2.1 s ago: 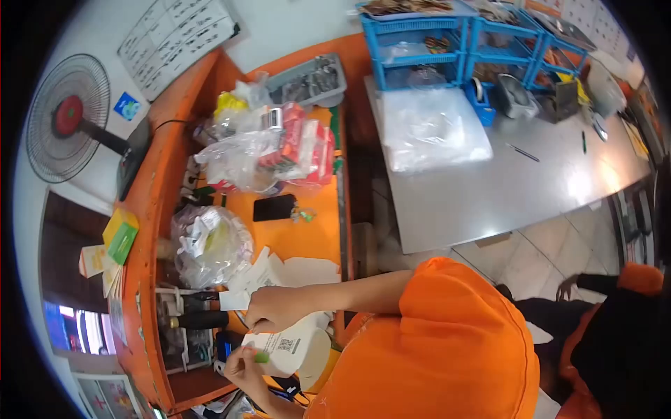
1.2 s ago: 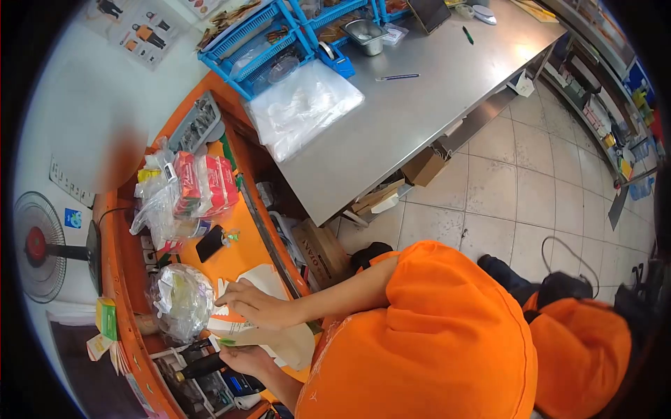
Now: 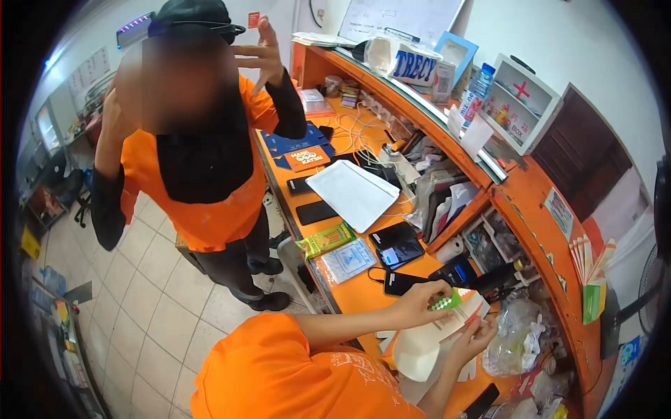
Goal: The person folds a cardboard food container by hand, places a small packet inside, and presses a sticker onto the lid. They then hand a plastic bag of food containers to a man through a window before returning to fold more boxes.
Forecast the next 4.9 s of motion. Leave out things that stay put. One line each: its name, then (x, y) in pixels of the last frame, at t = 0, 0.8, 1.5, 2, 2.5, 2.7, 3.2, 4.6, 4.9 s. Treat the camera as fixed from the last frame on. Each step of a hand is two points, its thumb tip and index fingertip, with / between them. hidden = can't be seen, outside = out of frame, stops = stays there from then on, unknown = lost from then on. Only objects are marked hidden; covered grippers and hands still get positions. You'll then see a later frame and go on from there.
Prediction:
green and orange cardboard food box: (432, 333) (432, 340) (433, 341) (427, 350) (423, 348) (422, 348) stops
left hand: (449, 313)/(446, 298) (448, 326)/(451, 311) (447, 312)/(450, 308) (440, 317)/(441, 314) (427, 322)/(427, 320) (425, 322)/(424, 323) (425, 331)/(425, 329) (424, 325)/(423, 322) (422, 322)/(422, 322)
right hand: (483, 319)/(481, 319) (463, 314)/(463, 314) (456, 319)/(455, 316) (443, 322)/(447, 314) (427, 327)/(426, 323) (426, 329)/(425, 325) (428, 332)/(428, 329) (430, 331)/(432, 327) (426, 328)/(426, 323)

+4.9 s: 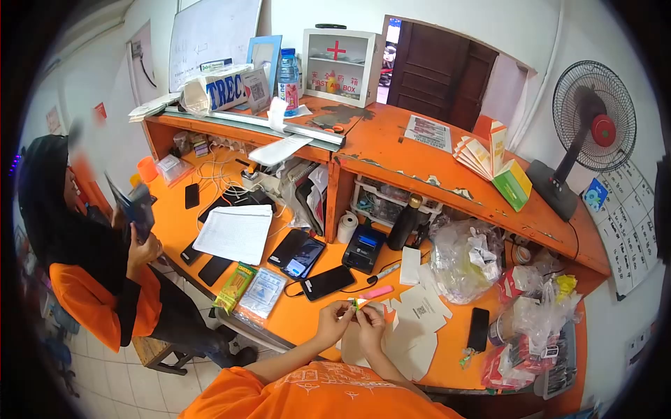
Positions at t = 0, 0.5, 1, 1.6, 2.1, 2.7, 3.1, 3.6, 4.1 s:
green and orange cardboard food box: (364, 330) (362, 329) (364, 330) (349, 323) (346, 324) (338, 326) (339, 330) (338, 328) (343, 315)
left hand: (352, 309)/(352, 308) (348, 306)/(346, 301) (353, 318)/(357, 298) (333, 292)/(340, 271) (350, 300)/(349, 301) (358, 313)/(358, 306) (358, 313)/(358, 308) (362, 320)/(359, 298) (359, 313)/(361, 297)
right hand: (360, 311)/(357, 307) (355, 313)/(353, 311) (358, 316)/(356, 314) (377, 311)/(382, 302) (369, 314)/(369, 308) (366, 309)/(366, 307) (367, 309)/(367, 308) (367, 309)/(365, 306) (365, 307)/(374, 301)

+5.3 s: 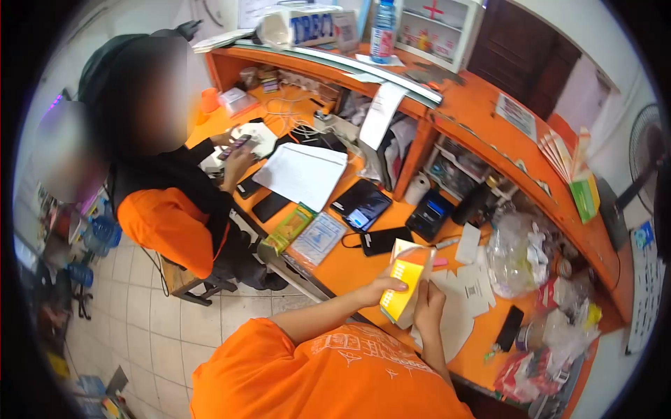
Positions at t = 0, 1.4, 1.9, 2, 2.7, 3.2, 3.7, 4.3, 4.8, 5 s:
green and orange cardboard food box: (406, 283) (490, 254) (590, 190) (588, 192) (574, 182) (578, 180) (582, 192) stops
green and orange cardboard food box: (461, 297) (461, 297) (461, 297) (461, 297) (461, 297) (461, 297) (443, 298) (455, 252) (459, 284) (420, 296)
left hand: (405, 286)/(415, 259) (439, 343)/(456, 278) (430, 294)/(437, 260) (427, 291)/(433, 258) (418, 293)/(425, 274) (405, 294)/(411, 277) (394, 306)/(392, 272) (426, 274)/(436, 266) (420, 269)/(420, 260) (399, 278)/(399, 277)
right hand: (422, 280)/(418, 289) (484, 287)/(525, 285) (606, 182)/(601, 189) (604, 182)/(600, 189) (571, 175)/(577, 173) (573, 183)/(590, 174) (416, 308)/(423, 303) (439, 294)/(446, 282) (450, 274)/(451, 271) (416, 290)/(415, 286)

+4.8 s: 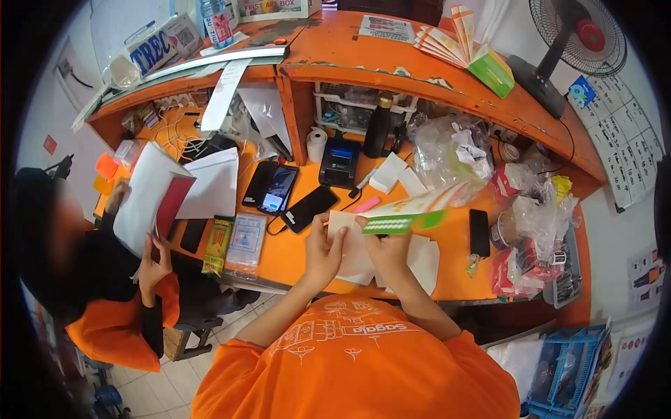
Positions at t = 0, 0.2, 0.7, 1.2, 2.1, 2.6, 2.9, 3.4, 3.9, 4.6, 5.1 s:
green and orange cardboard food box: (383, 225) (361, 249) (366, 248) (366, 249) (361, 244) (359, 248) (356, 247) (356, 254) (356, 260) (360, 257) (356, 250)
left hand: (339, 227)/(334, 218) (335, 240)/(334, 239) (342, 248)/(339, 256) (343, 254)/(343, 258) (338, 250)/(337, 248) (343, 252)/(342, 258) (343, 251)/(343, 255) (347, 260)/(342, 256) (341, 255)/(337, 254) (347, 255)/(346, 258) (345, 254)/(342, 258)
right hand: (368, 219)/(369, 215) (355, 244)/(353, 241) (350, 252)/(348, 253) (349, 252)/(347, 255) (347, 254)/(346, 256) (346, 253)/(348, 257) (346, 256)/(347, 257) (349, 254)/(348, 257) (355, 250)/(355, 252) (353, 252)/(354, 256) (350, 256)/(348, 255)

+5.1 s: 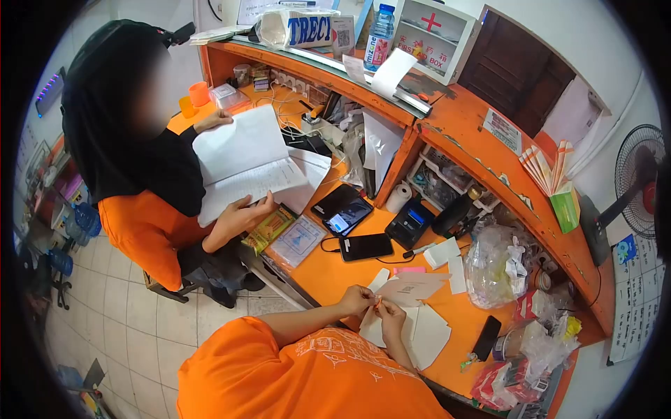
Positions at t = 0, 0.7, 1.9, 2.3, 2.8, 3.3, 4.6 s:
green and orange cardboard food box: (396, 301) (396, 302) (396, 308) (410, 306) (402, 301) stops
left hand: (378, 300)/(373, 302) (380, 304)/(377, 298) (374, 305)/(369, 301) (373, 307)/(376, 296) (372, 313)/(369, 301) (377, 315)/(370, 299) (377, 317)/(375, 300)

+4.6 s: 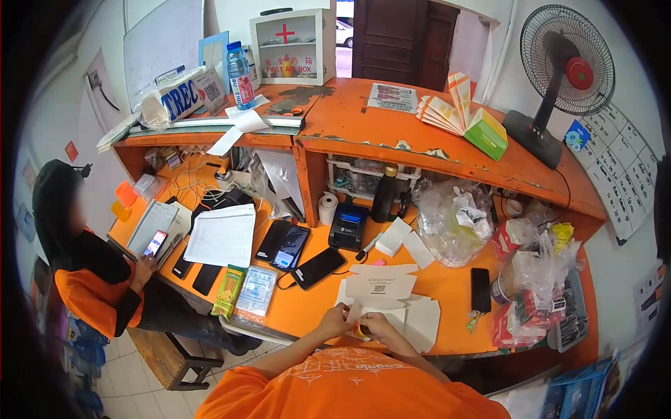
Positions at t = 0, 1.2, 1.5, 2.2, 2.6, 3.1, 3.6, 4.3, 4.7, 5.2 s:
left hand: (356, 326)/(347, 312) (355, 322)/(348, 321) (354, 320)/(349, 321) (348, 323)/(342, 324) (353, 321)/(351, 325) stops

